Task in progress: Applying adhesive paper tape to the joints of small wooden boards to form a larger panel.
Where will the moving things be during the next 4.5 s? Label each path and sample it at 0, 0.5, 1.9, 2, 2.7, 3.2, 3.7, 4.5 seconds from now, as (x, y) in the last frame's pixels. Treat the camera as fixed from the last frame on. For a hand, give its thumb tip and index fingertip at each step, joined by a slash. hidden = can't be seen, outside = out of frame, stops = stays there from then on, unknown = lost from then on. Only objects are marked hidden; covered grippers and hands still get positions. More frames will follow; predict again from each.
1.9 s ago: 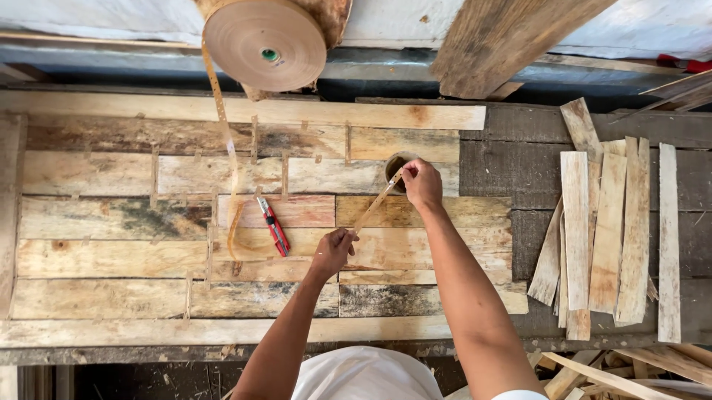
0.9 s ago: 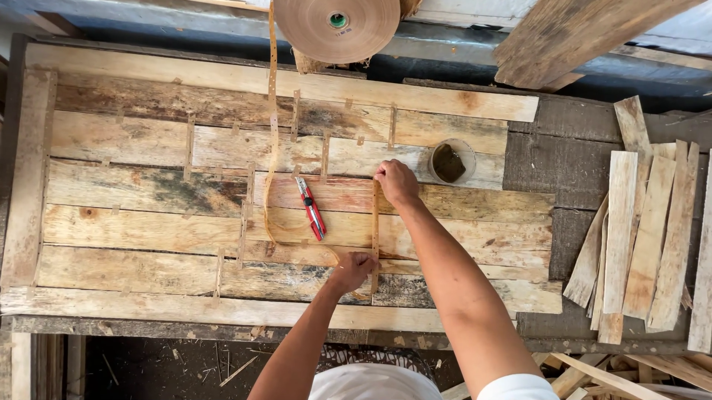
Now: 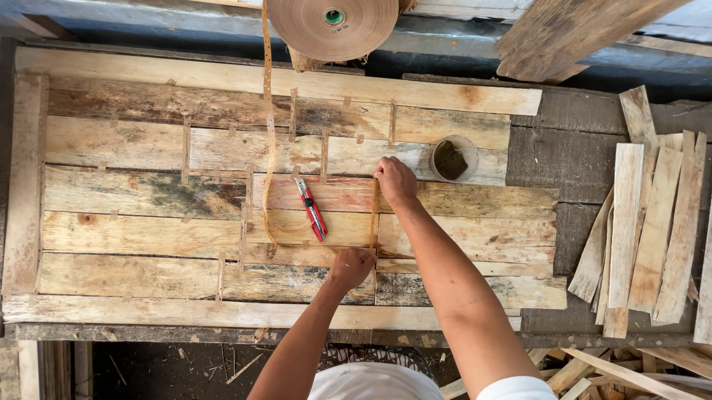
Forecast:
left hand: (374, 256)/(370, 261) (365, 204)/(363, 180) stops
right hand: (375, 173)/(380, 173) (380, 173)/(387, 165) (379, 167)/(393, 179) (379, 168)/(393, 179) (373, 169)/(392, 179) (373, 173)/(391, 181) (372, 178)/(393, 181) (374, 181)/(393, 192)

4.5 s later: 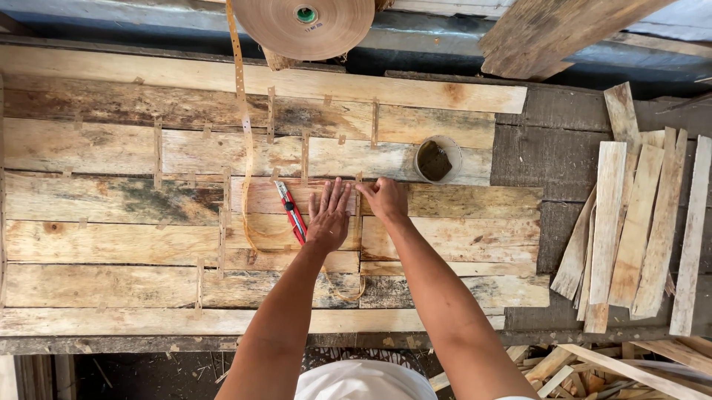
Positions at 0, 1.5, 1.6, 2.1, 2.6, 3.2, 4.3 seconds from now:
right hand: (355, 186)/(375, 197) (355, 199)/(377, 198) (358, 200)/(377, 196) (358, 204)/(379, 196) (356, 210)/(377, 197) stops

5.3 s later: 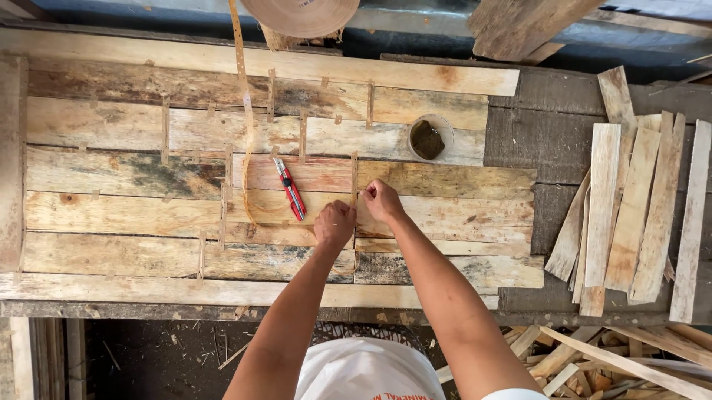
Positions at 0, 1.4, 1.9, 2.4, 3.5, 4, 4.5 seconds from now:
strip of brown perforated paper tape: (355, 211) (364, 237) (300, 272) (276, 259) (272, 253) (272, 248) (272, 247)
left hand: (354, 204)/(346, 210) (364, 218)/(361, 221) (377, 233)/(374, 233) (336, 191)/(333, 189) (333, 193)/(332, 189) (331, 187)/(329, 189) (329, 185)/(327, 187)
right hand: (361, 193)/(369, 194) (351, 198)/(373, 193) (349, 201)/(373, 190) (352, 199)/(372, 194) (358, 189)/(368, 195) (357, 179)/(377, 179) (352, 174)/(381, 179)

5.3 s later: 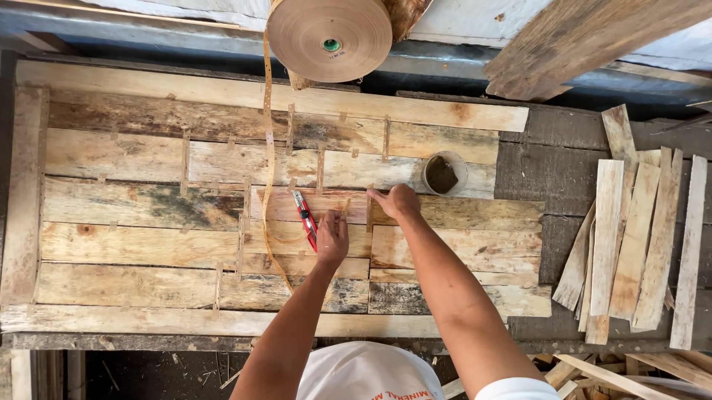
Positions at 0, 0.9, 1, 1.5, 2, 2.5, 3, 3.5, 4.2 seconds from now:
strip of brown perforated paper tape: (285, 279) (285, 279) (285, 278) (286, 277) (287, 280) (285, 280) (281, 289) (293, 303) (302, 271)
left hand: (343, 217)/(341, 218) (343, 217)/(341, 218) (343, 217)/(341, 217) (344, 218)/(342, 219) (345, 220)/(343, 219) (346, 220)/(343, 219) (360, 230)/(359, 228) (376, 242)/(376, 240) (388, 236)/(389, 235)
right hand: (366, 193)/(394, 207) (365, 183)/(392, 206) (367, 182)/(392, 205) (365, 204)/(387, 206) (363, 225)/(384, 206) (364, 232)/(383, 208) (371, 228)/(369, 224) (382, 238)/(383, 239) (405, 231)/(409, 221)

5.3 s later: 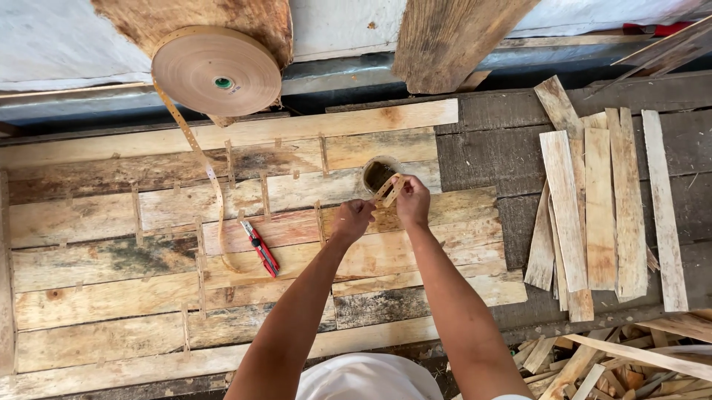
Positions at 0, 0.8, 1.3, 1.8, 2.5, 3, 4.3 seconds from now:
strip of brown perforated paper tape: (384, 191) (366, 167) (370, 169) (356, 213) (354, 212) (354, 213) (346, 295)
left hand: (374, 202)/(373, 213) (376, 195)/(374, 209) (375, 198)/(369, 214) (339, 227)/(336, 243) (323, 241)/(322, 257) (323, 242)/(322, 258) (347, 330)/(348, 333)
right hand: (393, 178)/(393, 178) (376, 188)/(406, 178) (377, 188)/(399, 182) (381, 183)/(399, 185) (395, 172)/(401, 192) (386, 180)/(391, 181) (344, 234)/(350, 233)

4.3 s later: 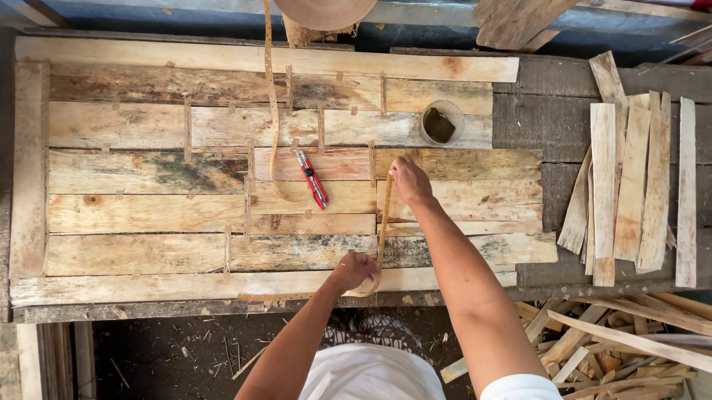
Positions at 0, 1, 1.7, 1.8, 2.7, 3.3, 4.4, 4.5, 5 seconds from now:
left hand: (379, 266)/(378, 270) (379, 262)/(378, 272) (366, 228)/(359, 238) (365, 218)/(360, 212) (366, 216)/(365, 203) (366, 215)/(365, 199) (368, 215)/(369, 186) stops
right hand: (390, 170)/(395, 170) (374, 172)/(380, 171) (383, 168)/(386, 166) (389, 172)/(393, 169) (389, 229)/(394, 218) (387, 180)/(390, 180) (376, 171)/(390, 180) stops

